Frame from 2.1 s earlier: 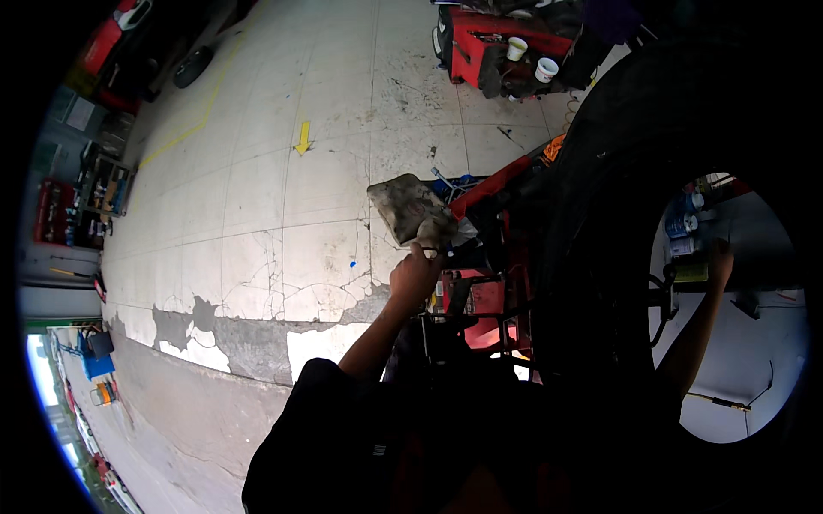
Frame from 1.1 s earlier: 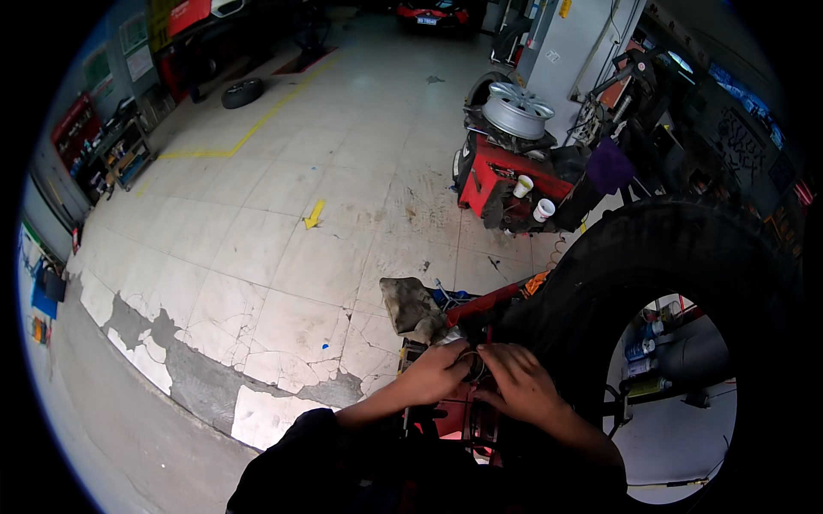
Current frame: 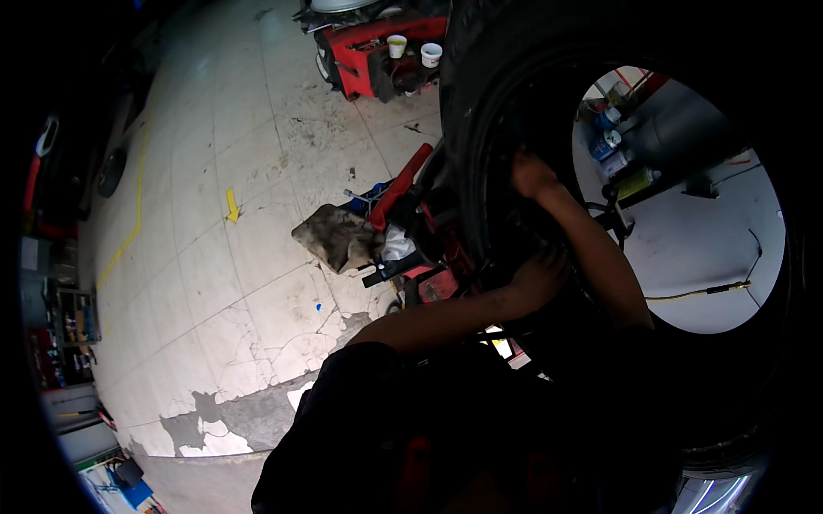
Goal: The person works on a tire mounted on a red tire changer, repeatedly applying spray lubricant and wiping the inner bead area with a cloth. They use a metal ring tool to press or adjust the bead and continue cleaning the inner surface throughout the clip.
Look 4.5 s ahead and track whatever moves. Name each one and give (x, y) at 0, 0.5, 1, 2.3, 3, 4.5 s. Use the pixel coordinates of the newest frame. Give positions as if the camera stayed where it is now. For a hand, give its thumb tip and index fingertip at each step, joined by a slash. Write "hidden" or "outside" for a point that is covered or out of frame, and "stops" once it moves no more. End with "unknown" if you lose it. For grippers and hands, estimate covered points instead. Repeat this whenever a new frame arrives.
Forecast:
left hand: (556, 281)/(566, 261) (562, 314)/(561, 311) (569, 329)/(553, 316) (582, 296)/(577, 289) (583, 301)/(578, 293) (569, 305)/(565, 300)
right hand: (506, 166)/(508, 153) (518, 176)/(506, 159) (502, 174)/(504, 155) (513, 207)/(502, 196) (525, 201)/(523, 190) (515, 168)/(519, 159)

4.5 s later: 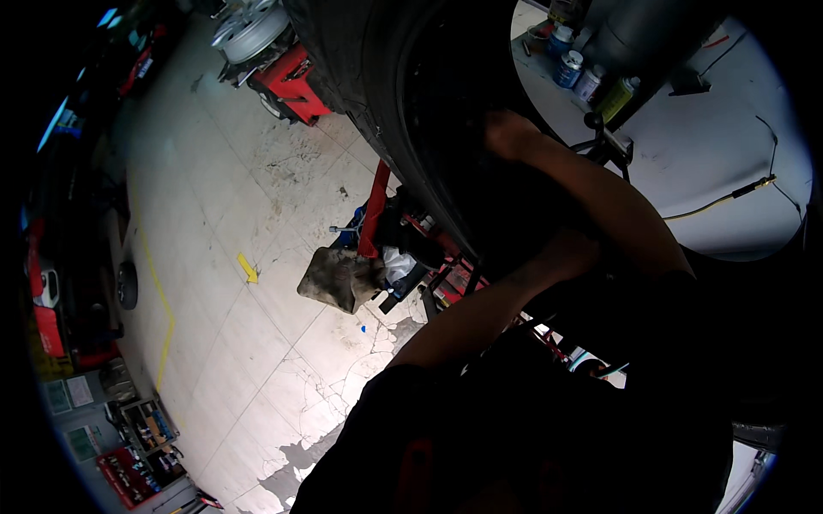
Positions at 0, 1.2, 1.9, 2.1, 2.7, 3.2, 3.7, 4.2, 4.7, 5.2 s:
left hand: (592, 262)/(587, 256) (607, 253)/(605, 242) (607, 255)/(604, 239) (614, 261)/(614, 246) (604, 259)/(605, 244) (613, 257)/(611, 244) (611, 259)/(609, 243) (605, 267)/(608, 252) (600, 262)/(597, 255) (594, 268)/(588, 265)
right hand: (484, 138)/(485, 126) (501, 174)/(494, 155) (471, 153)/(452, 135) (491, 174)/(480, 156) (507, 191)/(497, 178) (495, 190)/(493, 174) (499, 179)/(492, 160) (510, 186)/(500, 173) (504, 182)/(487, 168) (491, 160)/(478, 148)

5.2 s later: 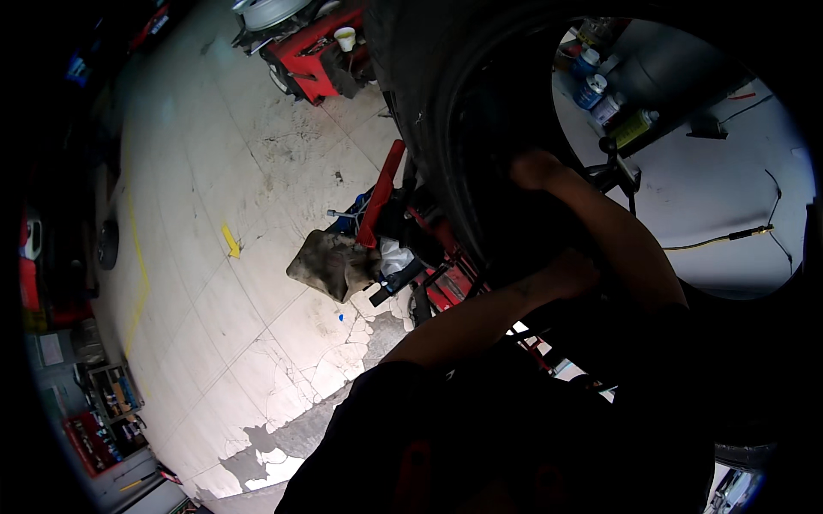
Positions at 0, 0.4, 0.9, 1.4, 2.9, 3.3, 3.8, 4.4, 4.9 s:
metal ring scraper with black handle: hidden hidden hidden hidden (621, 320) (632, 365) (605, 375) (586, 356) (544, 373)
left hand: (588, 285)/(582, 281) (596, 281)/(592, 274) (589, 282)/(588, 275) (580, 281)/(579, 270) (537, 220)/(546, 223) (595, 334)/(608, 310) (592, 324)/(595, 310) (583, 299)/(594, 298) (520, 355)/(535, 337)
right hand: (502, 166)/(491, 152) (517, 190)/(504, 174) (526, 188)/(519, 175) (518, 170)/(507, 161) (660, 294)/(611, 342) (664, 338)/(619, 393) (643, 368)/(583, 389) (614, 331)/(562, 365) (562, 358)/(527, 380)

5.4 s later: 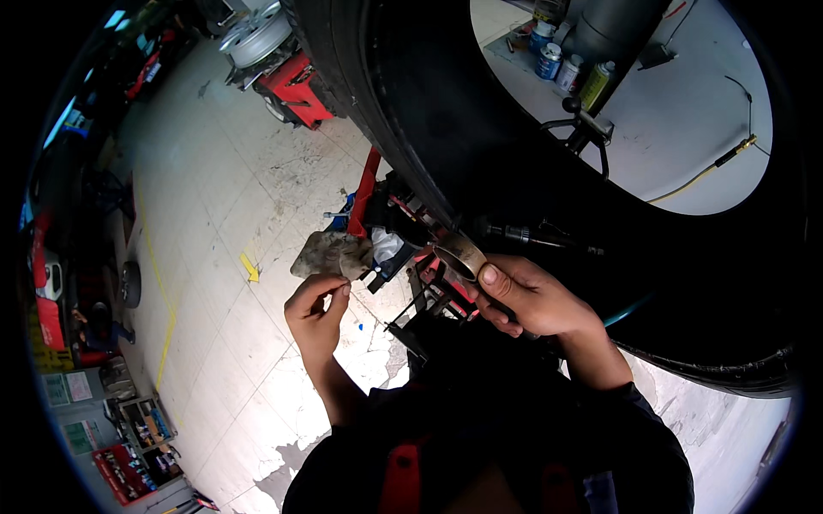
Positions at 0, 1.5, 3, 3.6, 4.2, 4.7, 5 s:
green aerosol spray can: (595, 86) (595, 90) (508, 106) (497, 144) (495, 142) (498, 149) (505, 149)
left hand: (346, 288)/(341, 280) (397, 384)/(399, 383) (398, 372)/(407, 376) (400, 378)/(410, 383) stops
right hand: (482, 263)/(477, 301) (597, 76)/(603, 56) (475, 80)/(481, 36) (473, 149)/(454, 115) (470, 144)/(456, 111) (473, 151)/(457, 120) (483, 154)/(464, 122)

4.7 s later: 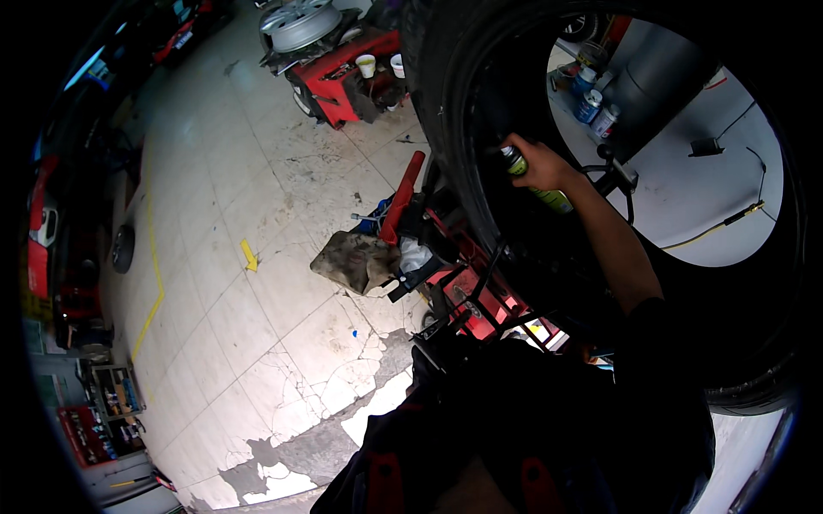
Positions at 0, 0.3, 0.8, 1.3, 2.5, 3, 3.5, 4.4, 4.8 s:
green aerosol spray can: (539, 181) (544, 183) (548, 175) (628, 123) (627, 131) stops
left hand: (395, 389)/(406, 396) (396, 388)/(407, 395) (397, 385)/(408, 393) (401, 390)/(412, 398) (360, 321)/(369, 317) (469, 276)/(460, 260) (496, 277)/(483, 262) (498, 277)/(489, 278) (497, 277)/(488, 277)
right hand: (516, 179)/(506, 147) (524, 183)/(512, 150) (521, 169)/(511, 134) (620, 106)/(637, 93) (546, 213)/(554, 197) (507, 147)/(510, 133) (497, 138)/(501, 128) (537, 196)/(531, 187) (503, 154)/(501, 150)

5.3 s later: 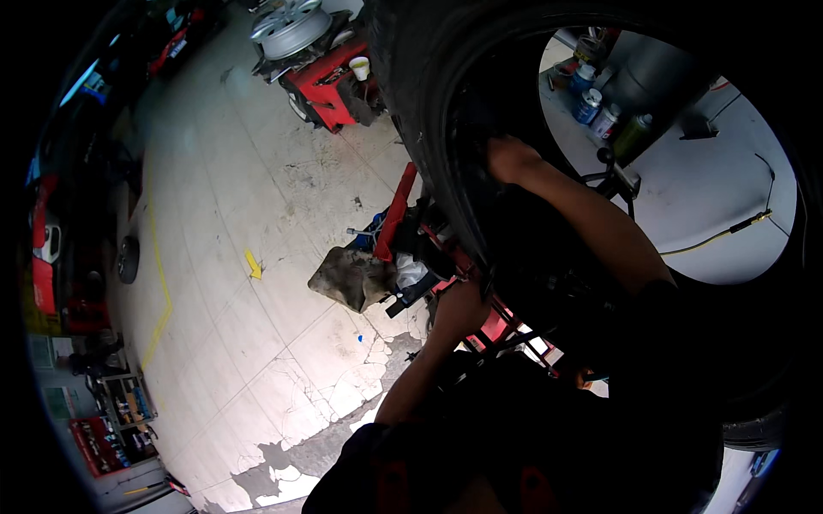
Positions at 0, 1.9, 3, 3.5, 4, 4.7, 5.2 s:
right hand: (490, 159)/(484, 149) (495, 172)/(495, 168) (512, 187)/(497, 174) (520, 204)/(509, 197) (526, 195)/(518, 186) (519, 170)/(511, 162) (520, 169)/(514, 163)

